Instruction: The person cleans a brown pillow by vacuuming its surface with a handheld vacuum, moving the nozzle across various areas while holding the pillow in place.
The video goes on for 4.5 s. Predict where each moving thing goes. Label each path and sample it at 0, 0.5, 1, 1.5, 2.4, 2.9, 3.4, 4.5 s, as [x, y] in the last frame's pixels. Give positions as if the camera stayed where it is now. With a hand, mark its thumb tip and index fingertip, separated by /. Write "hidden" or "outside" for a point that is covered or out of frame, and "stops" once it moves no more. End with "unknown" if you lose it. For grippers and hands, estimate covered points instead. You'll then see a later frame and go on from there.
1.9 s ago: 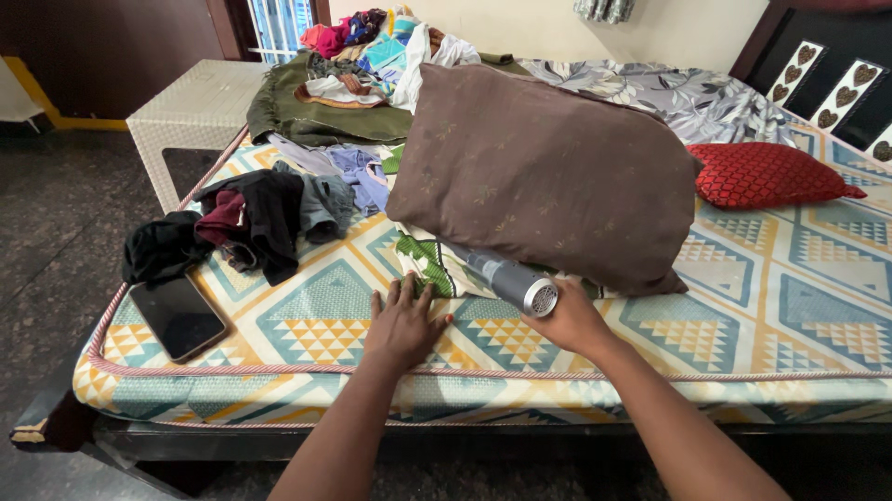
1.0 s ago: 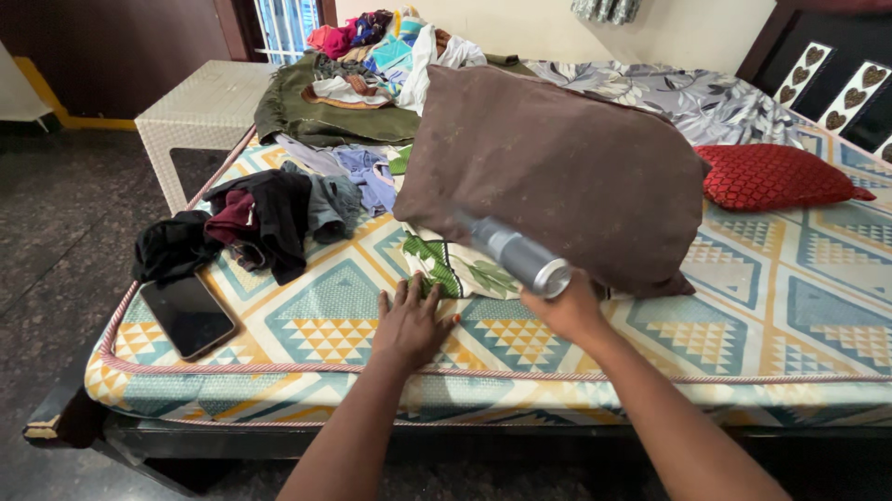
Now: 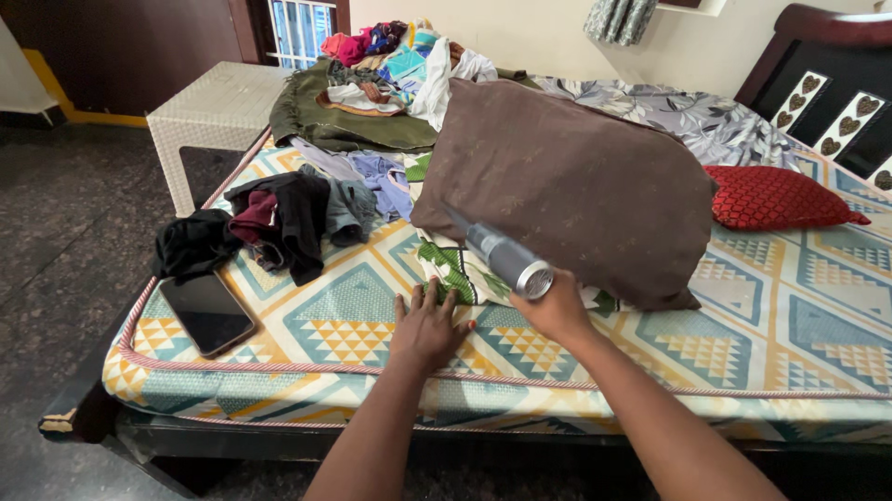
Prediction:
gray handheld vacuum: [505, 257] [531, 234] [539, 257] [542, 257] [542, 259] [533, 263] [543, 258] [540, 257]
black smartphone: [208, 312] [208, 312] [208, 312] [227, 321] [153, 346] [187, 314] stops
left hand: [474, 319]/[454, 285] [474, 321]/[454, 286] [386, 269]/[350, 243] [219, 282]/[147, 272] [237, 295]/[185, 255] [475, 310]/[456, 269] [283, 277]/[259, 262] [419, 276]/[384, 243]
right hand: [512, 294]/[524, 278] [530, 274]/[543, 266] [539, 295]/[553, 284] [544, 295]/[555, 286] [543, 297]/[554, 289] [542, 299]/[552, 280] [546, 297]/[557, 276] [542, 293]/[553, 284]

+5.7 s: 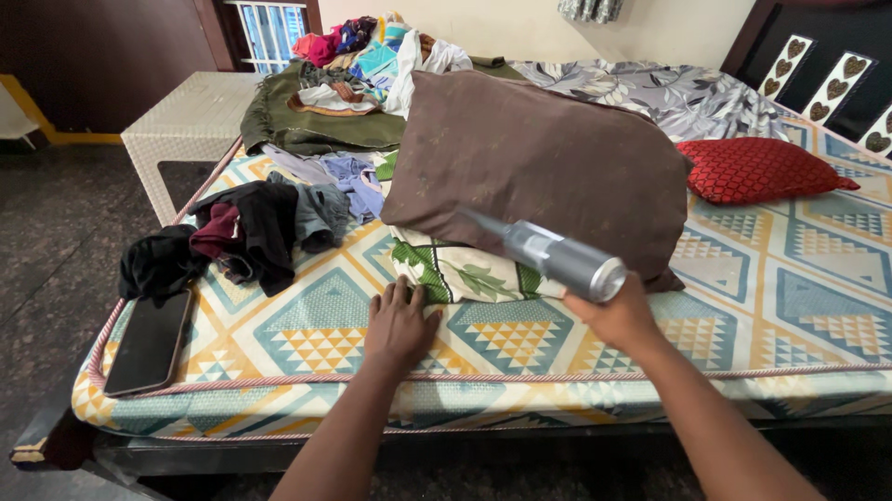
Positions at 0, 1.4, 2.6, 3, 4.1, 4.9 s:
gray handheld vacuum: [559, 257] [565, 240] [551, 266] [539, 277] [570, 249] [538, 241]
left hand: [440, 313]/[419, 282] [184, 306]/[120, 290] [430, 306]/[406, 278] stops
right hand: [565, 295]/[573, 276] [561, 281]/[566, 275] [559, 304]/[568, 288] [552, 312]/[560, 295] [572, 286]/[585, 273] [536, 279]/[552, 270]

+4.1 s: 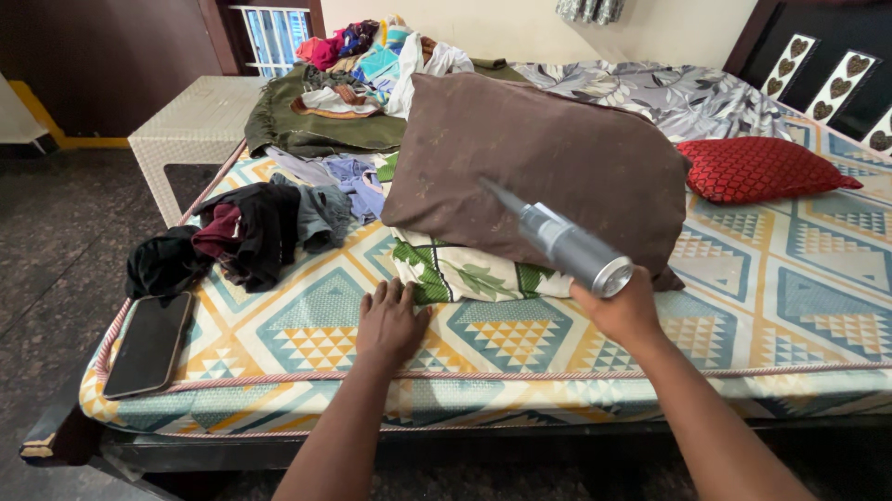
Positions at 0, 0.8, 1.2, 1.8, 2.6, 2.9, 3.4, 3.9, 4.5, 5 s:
gray handheld vacuum: [569, 246] [537, 239] [503, 233] [504, 195] [485, 194] [478, 221] [519, 204] [517, 179] [529, 224] [519, 237]
right hand: [571, 284]/[584, 270] [536, 277]/[551, 268] [508, 270]/[526, 259] [506, 232]/[523, 222] [495, 231]/[508, 216] [498, 250]/[509, 233] [516, 244]/[532, 242] [513, 217]/[530, 213] [527, 256]/[542, 251] [523, 266]/[537, 257]

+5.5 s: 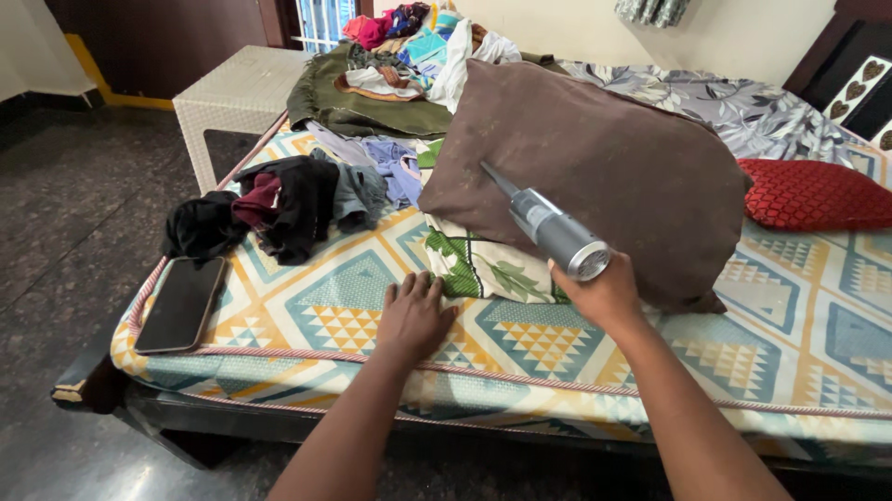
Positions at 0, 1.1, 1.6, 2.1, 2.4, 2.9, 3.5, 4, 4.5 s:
gray handheld vacuum: [555, 231] [505, 228] [463, 220] [469, 224] [463, 219] [477, 230] [470, 218] [478, 222] [462, 226]
left hand: [456, 307]/[437, 276] [543, 269]/[481, 222] [473, 266]/[441, 203] [480, 273]/[455, 205] [475, 267]/[447, 201] [467, 282]/[460, 210] [481, 270]/[456, 200] [480, 276]/[460, 206] [457, 279]/[444, 205]
right hand: [552, 261]/[572, 256] [514, 302]/[525, 259] [603, 302]/[626, 246] [591, 298]/[627, 249] [585, 304]/[619, 262] stops

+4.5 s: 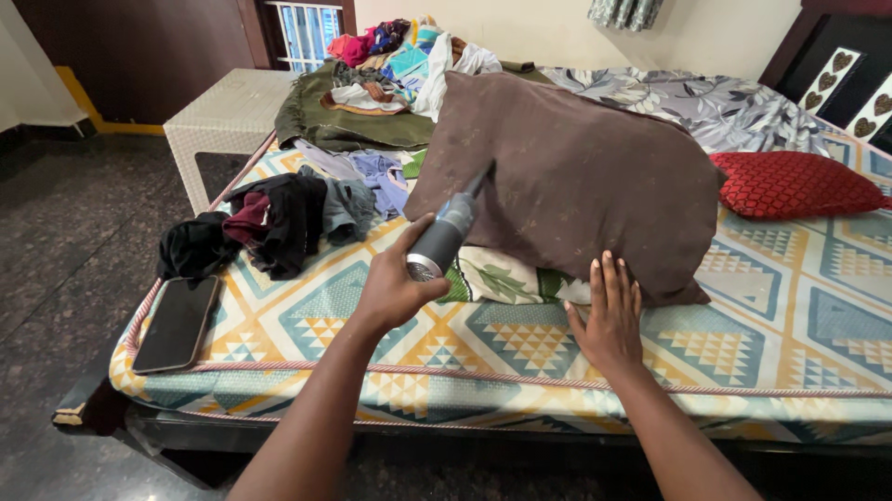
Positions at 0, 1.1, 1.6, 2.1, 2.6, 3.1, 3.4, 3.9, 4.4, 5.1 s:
gray handheld vacuum: [443, 234] [417, 234] [414, 232] [418, 223] [415, 230] [426, 247] [399, 233] [397, 240] [407, 247] [388, 254]
left hand: [441, 285]/[425, 214] [414, 283]/[401, 217] [417, 278]/[403, 217] [426, 269]/[403, 211] [420, 279]/[406, 216] [412, 293]/[412, 227] [404, 277]/[385, 216] [394, 285]/[388, 226] [395, 289]/[395, 229] [378, 300]/[376, 239]

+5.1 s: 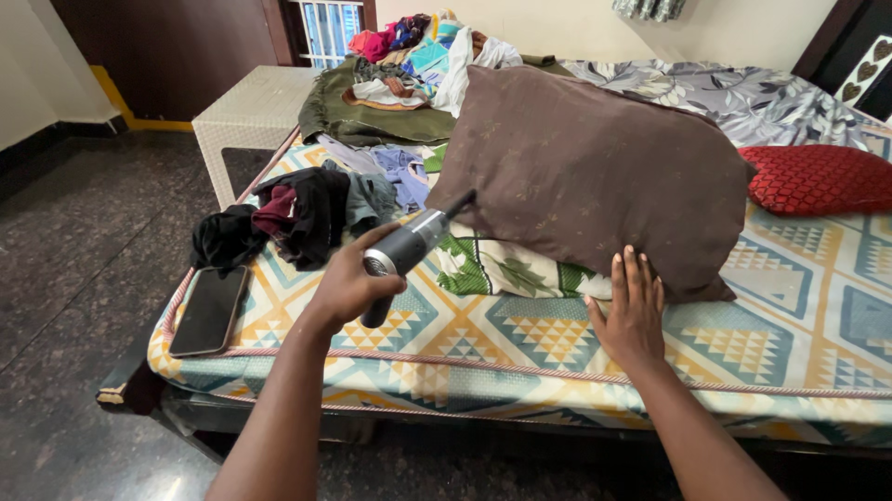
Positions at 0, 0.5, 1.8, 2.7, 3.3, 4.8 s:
gray handheld vacuum: [410, 242] [419, 255] [377, 257] [381, 255] [409, 250] [460, 231]
left hand: [400, 287]/[398, 227] [394, 304]/[410, 239] [365, 303]/[371, 243] [369, 302]/[375, 238] [401, 296]/[399, 233] [455, 280]/[446, 214]

